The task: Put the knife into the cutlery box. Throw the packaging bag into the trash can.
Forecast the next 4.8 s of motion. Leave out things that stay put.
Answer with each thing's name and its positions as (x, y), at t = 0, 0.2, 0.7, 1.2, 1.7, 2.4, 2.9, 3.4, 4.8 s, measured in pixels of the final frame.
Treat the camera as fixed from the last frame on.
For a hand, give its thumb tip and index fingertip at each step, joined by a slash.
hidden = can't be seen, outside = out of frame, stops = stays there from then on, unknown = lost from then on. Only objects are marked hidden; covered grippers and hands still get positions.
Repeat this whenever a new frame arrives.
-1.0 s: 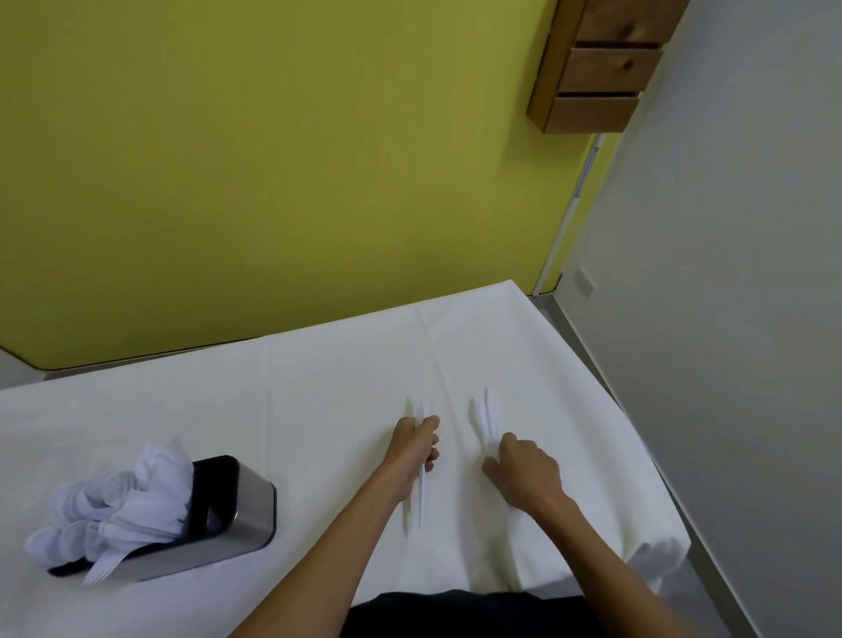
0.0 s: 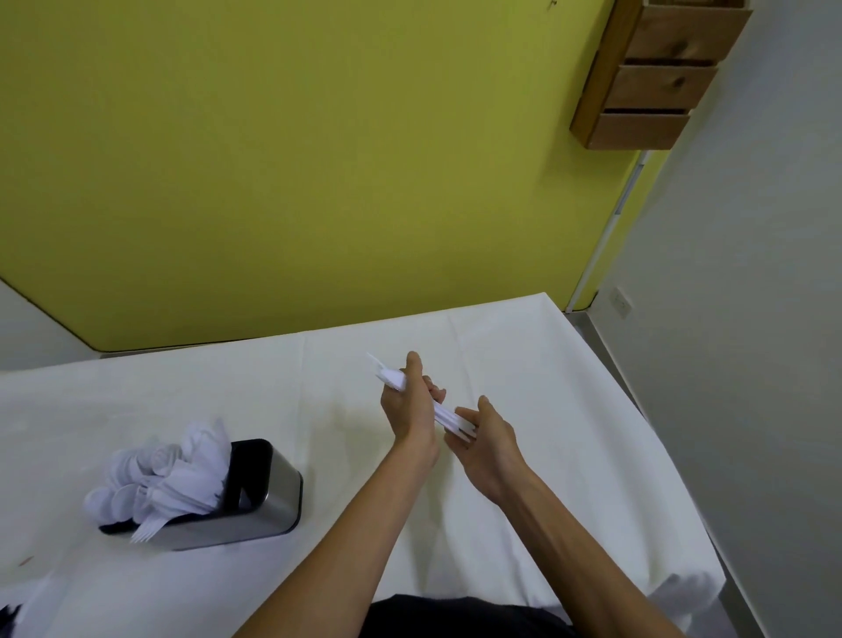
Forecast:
bunch of white plastic knives: (424, 401) (400, 396) (177, 419) (181, 454) (169, 465) hidden hidden hidden hidden
left hand: (417, 359)/(425, 379) (395, 349)/(404, 375) (198, 385)/(220, 415) (209, 444)/(170, 407) (191, 443)/(200, 413) (190, 448)/(180, 386) (195, 465)/(216, 414) (180, 463)/(197, 415) outside
right hand: (479, 402)/(454, 414) (454, 399)/(427, 414) (311, 412)/(287, 429) (248, 468)/(242, 438) (229, 479)/(242, 431) (233, 482)/(244, 439) (232, 476)/(249, 430) (229, 482)/(234, 441) (25, 528)/(87, 505)

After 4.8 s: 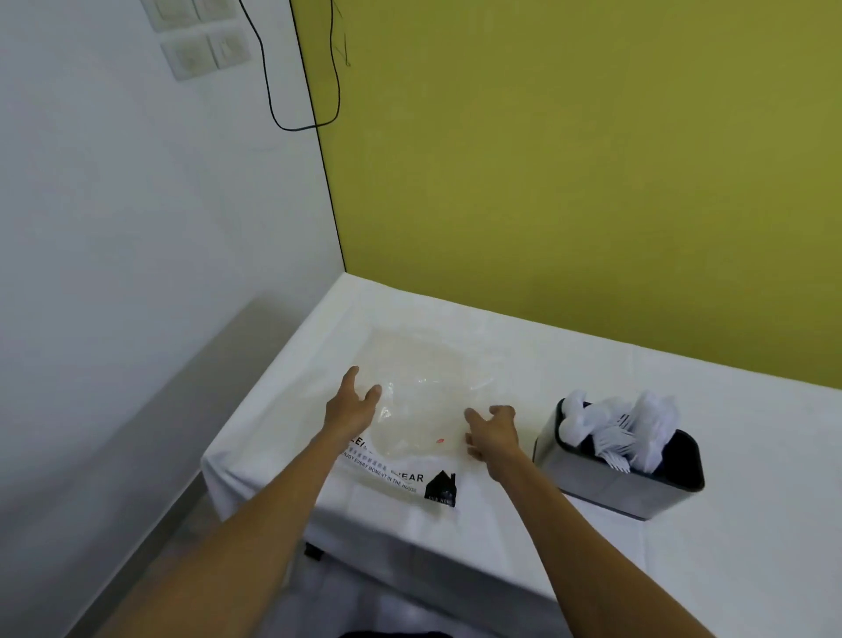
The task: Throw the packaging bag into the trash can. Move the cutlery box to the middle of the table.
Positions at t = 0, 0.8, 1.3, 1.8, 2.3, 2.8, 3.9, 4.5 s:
clear plastic packaging bag with printed label: (418, 418) (450, 365) (525, 326) outside outside outside outside hidden
left hand: (378, 386)/(356, 367) (402, 315)/(402, 301) (483, 232)/(466, 230) outside outside outside outside (682, 405)/(646, 368)
right hand: (466, 411)/(488, 414) (532, 323)/(524, 309) (652, 303)/(627, 310) outside outside outside outside (670, 497)/(687, 422)

